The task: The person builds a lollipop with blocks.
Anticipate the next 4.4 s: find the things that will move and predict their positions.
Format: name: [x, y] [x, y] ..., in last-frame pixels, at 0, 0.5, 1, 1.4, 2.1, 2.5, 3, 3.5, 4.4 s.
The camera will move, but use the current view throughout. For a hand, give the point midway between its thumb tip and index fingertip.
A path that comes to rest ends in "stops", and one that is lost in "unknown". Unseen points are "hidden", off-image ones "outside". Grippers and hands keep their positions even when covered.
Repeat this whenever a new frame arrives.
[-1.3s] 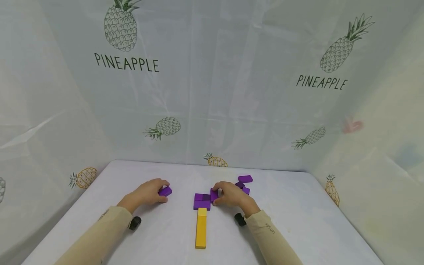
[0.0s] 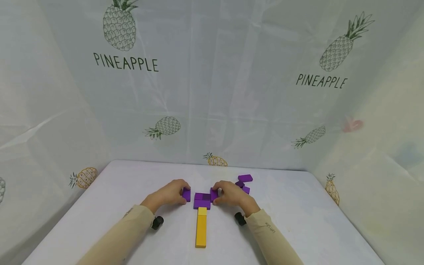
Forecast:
small dark purple cube: [240, 184] [240, 184] [240, 184] [240, 184] [240, 184] [240, 184] [240, 184] [239, 184] [230, 185]
right hand: [214, 199] [213, 199] [213, 199] [213, 198] [223, 188] [234, 186] [239, 187] [239, 188] [231, 187]

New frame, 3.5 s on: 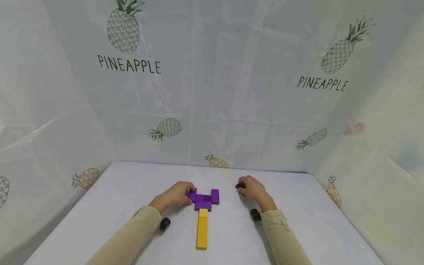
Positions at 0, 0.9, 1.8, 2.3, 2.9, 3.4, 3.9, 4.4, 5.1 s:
small dark purple cube: [240, 185] [231, 187] [204, 189] [199, 191] stops
right hand: [240, 190] [232, 189] [204, 191] [199, 193] [199, 193] [212, 192] [226, 193] [237, 192] [246, 194]

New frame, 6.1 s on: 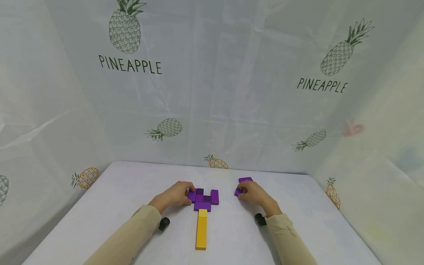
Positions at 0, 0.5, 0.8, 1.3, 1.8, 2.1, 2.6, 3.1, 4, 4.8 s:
small light purple cube: [239, 192] [221, 188] [213, 189] [208, 190] stops
right hand: [239, 195] [221, 191] [213, 191] [207, 192] [207, 194] [207, 194] [214, 199] [214, 200] [231, 189] [243, 184]

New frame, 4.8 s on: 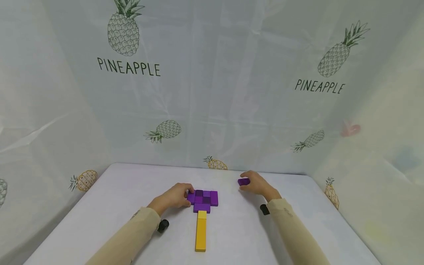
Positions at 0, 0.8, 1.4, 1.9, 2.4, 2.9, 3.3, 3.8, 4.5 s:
purple rectangular block: [244, 182] [243, 183] [232, 183] [220, 183] [208, 183] [204, 186] stops
right hand: [242, 185] [244, 186] [233, 186] [221, 185] [208, 186] [204, 187] stops

